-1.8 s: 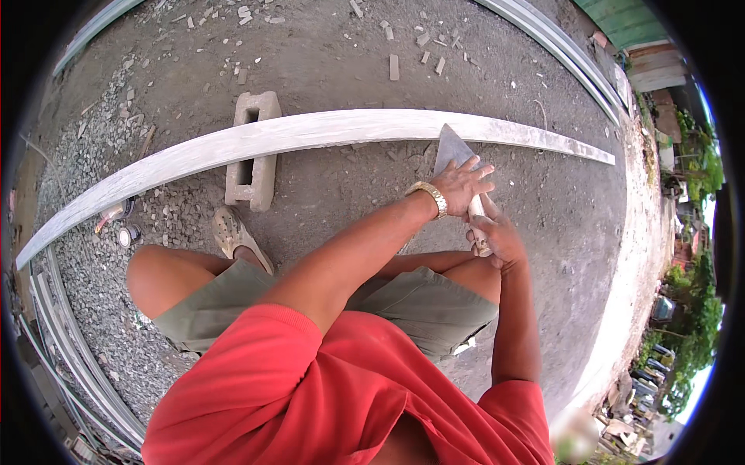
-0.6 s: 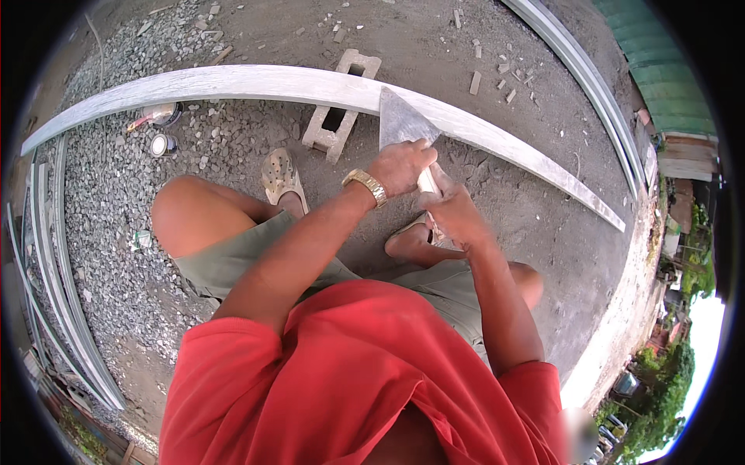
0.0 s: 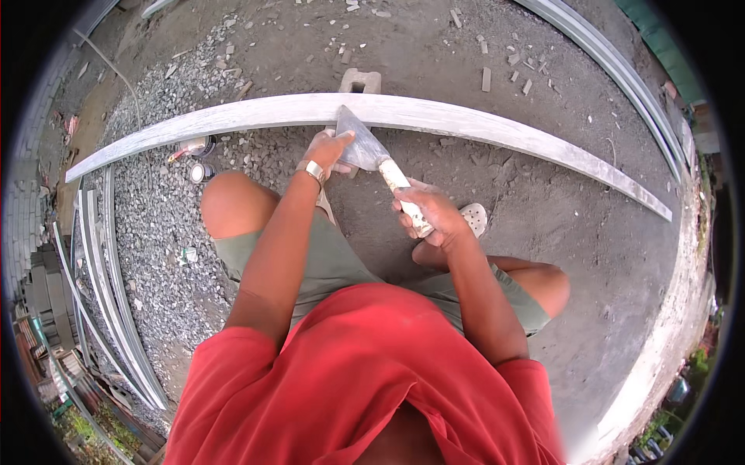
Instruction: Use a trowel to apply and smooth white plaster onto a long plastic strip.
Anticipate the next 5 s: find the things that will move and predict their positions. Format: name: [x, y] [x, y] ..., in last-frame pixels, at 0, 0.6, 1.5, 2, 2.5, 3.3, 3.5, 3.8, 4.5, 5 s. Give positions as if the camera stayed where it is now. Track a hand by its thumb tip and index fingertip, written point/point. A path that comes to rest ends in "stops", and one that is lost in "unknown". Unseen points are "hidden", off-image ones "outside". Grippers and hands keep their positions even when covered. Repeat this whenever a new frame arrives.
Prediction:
metal trowel with white handle: [382, 164] [467, 177] [415, 169] [390, 157] [503, 186] [382, 155] [378, 150] [468, 161] [523, 174] [407, 180]
left hand: [353, 136]/[344, 135] [446, 143]/[437, 140] [391, 138]/[377, 132] [366, 129]/[354, 130] [482, 148]/[473, 143] [361, 125]/[351, 124] [359, 121]/[349, 121] [445, 126]/[437, 121] [510, 144]/[499, 134] [382, 150]/[366, 148]
right hand: [400, 193]/[392, 184] [490, 208]/[480, 202] [441, 200]/[429, 194] [411, 181]/[403, 181] [525, 214]/[512, 210] [410, 178]/[398, 177] [401, 174]/[391, 175] [489, 190]/[476, 189] [540, 201]/[527, 198] [440, 210]/[425, 208]

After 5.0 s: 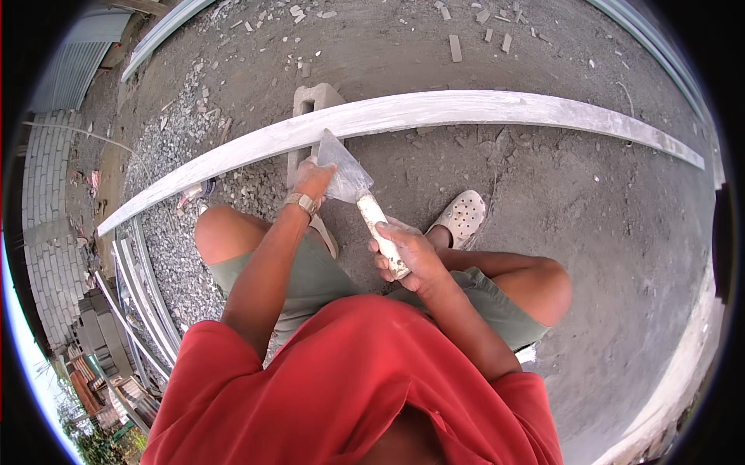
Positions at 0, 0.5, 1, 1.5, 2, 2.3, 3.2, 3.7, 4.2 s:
metal trowel with white handle: [361, 194] [507, 187] [363, 187] [377, 192] [490, 184] [516, 178] [312, 192] [427, 180] [523, 176]
left hand: [338, 165]/[328, 165] [493, 143]/[486, 138] [340, 159]/[334, 159] [354, 159]/[346, 153] [472, 138]/[465, 137] [501, 135]/[495, 133] [301, 166]/[298, 169] [413, 144]/[404, 141] [511, 137]/[504, 134]
right hand: [383, 226]/[375, 223] [523, 223]/[506, 221] [387, 219]/[379, 220] [389, 226]/[380, 228] [513, 219]/[495, 216] [539, 211]/[520, 207] [314, 215]/[310, 217] [441, 213]/[428, 209] [542, 206]/[526, 201]

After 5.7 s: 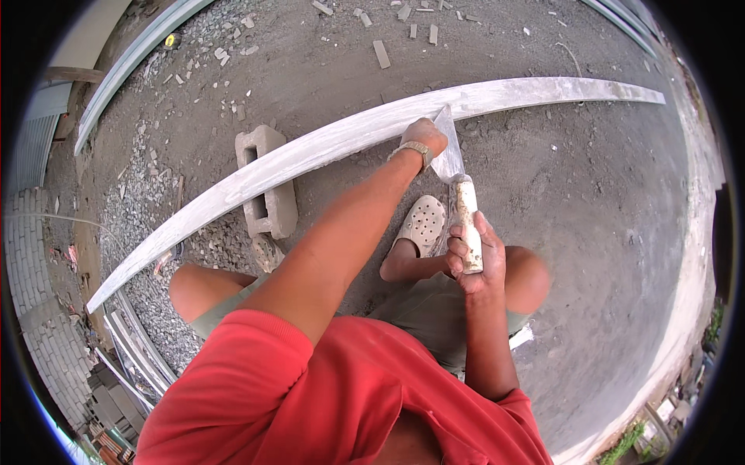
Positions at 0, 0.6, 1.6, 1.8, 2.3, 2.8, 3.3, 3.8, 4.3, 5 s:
metal trowel with white handle: [458, 178] [312, 228] [425, 196] [461, 181] [349, 215] [380, 199] [471, 164] [517, 165] [508, 167] [476, 169]
long white channel strip: [342, 135] [342, 135] [342, 135] [342, 135] [342, 135] [342, 135] [342, 135] [347, 131] [350, 149] [326, 151]
left hand: [440, 138]/[428, 133] [284, 200]/[280, 198] [399, 155]/[393, 151] [443, 137]/[436, 135] [326, 182]/[321, 176] [355, 161]/[348, 159] [453, 126]/[435, 120] [314, 168]/[306, 138] [327, 182]/[312, 164] [234, 224]/[221, 197]
right hand: [482, 214]/[464, 211] [337, 255]/[331, 261] [449, 238]/[433, 239] [484, 218]/[468, 217] [371, 255]/[366, 260] [401, 237]/[391, 242] [489, 200]/[475, 201] [524, 210]/[507, 191] [512, 212]/[497, 192] [474, 200]/[475, 199]

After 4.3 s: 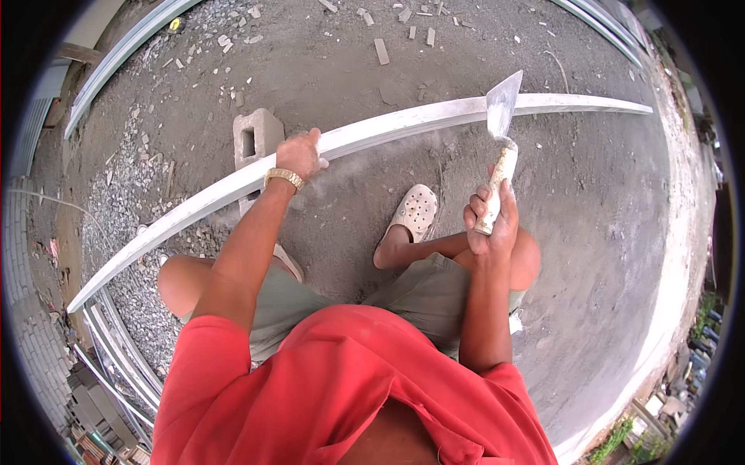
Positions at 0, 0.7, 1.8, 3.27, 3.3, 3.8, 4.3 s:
metal trowel with white handle: [504, 145] [472, 151] [447, 155] [304, 183] [305, 186] [187, 245] [260, 167]
long white channel strip: [343, 141] [300, 156] [326, 125] [236, 163] stops
left hand: [326, 164]/[313, 145] [228, 203]/[217, 175] [194, 178]/[194, 172] [326, 198]/[328, 194] [324, 200]/[323, 195] [193, 240]/[197, 242] [247, 178]/[270, 173]
right hand: [509, 184]/[494, 169] [470, 180]/[470, 180] [449, 192]/[443, 197] [312, 231]/[314, 207] [312, 235]/[314, 213] [357, 205]/[358, 194] [293, 223]/[301, 211]

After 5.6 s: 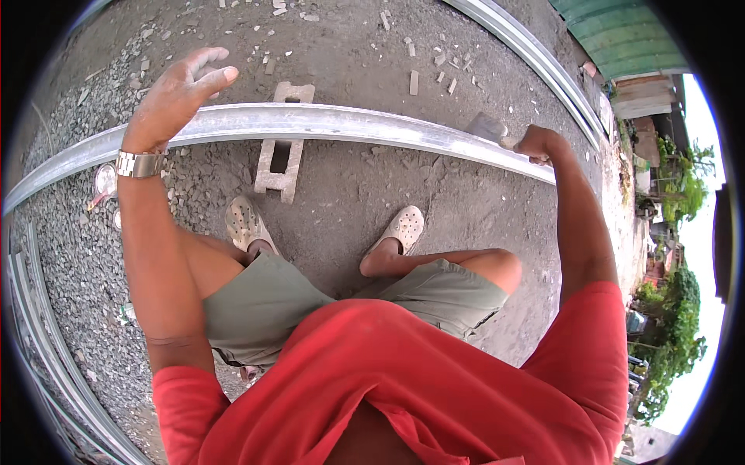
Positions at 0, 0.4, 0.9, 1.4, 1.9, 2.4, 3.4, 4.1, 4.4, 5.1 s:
metal trowel with white handle: [505, 138] [416, 113] [368, 103] [460, 173] [322, 164] [517, 193] [473, 186] [387, 178] [394, 184] [254, 180]
long white channel strip: [349, 123] [349, 123] [349, 123] [349, 123] [349, 123] [376, 127] [302, 147] [310, 136] [308, 134] [321, 138]
left hand: [235, 66]/[225, 51] [260, 78]/[249, 53] [244, 81]/[232, 52] [233, 80]/[218, 58] [242, 64]/[222, 37] [342, 149]/[354, 109] [353, 159]/[360, 133] [215, 173]/[193, 153] [255, 185]/[239, 154] [242, 163]/[207, 152]
right hand: [509, 151]/[525, 156] [456, 132]/[469, 135] [427, 127]/[428, 118] [486, 221]/[488, 198] [377, 202]/[378, 181] [478, 230]/[480, 226] [462, 212]/[455, 212] [400, 212]/[402, 210] [415, 203]/[404, 207] [282, 200]/[280, 210]

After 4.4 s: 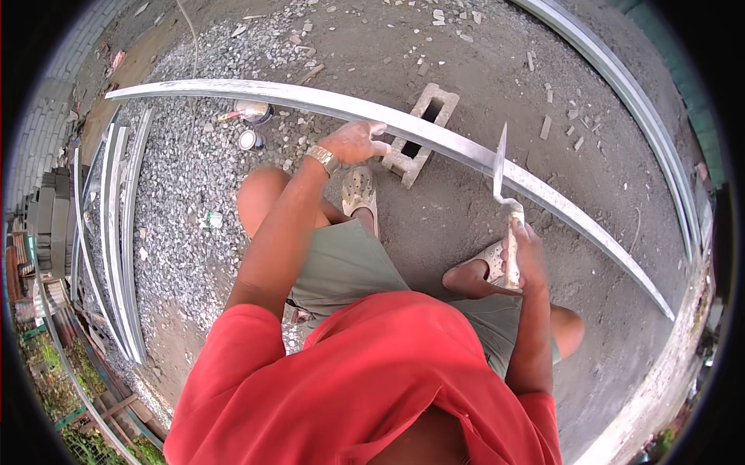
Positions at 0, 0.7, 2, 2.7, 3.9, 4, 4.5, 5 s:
metal trowel with white handle: [504, 200] [387, 149] [500, 211] [597, 196] [537, 209] [577, 232] [524, 220] [571, 255]
long white channel strip: [442, 139] [452, 149] [452, 149] [464, 157] [478, 159] stops
left hand: [388, 152]/[381, 124] [382, 130]/[354, 111] [519, 173]/[502, 165] [373, 120]/[373, 107] [379, 115]/[382, 107] stops
right hand: [516, 222]/[506, 224] [405, 176]/[399, 186] [488, 227]/[469, 238] [579, 224]/[583, 228] [553, 237]/[565, 243] [584, 248]/[591, 263] [549, 242]/[563, 251] [567, 267]/[574, 282]

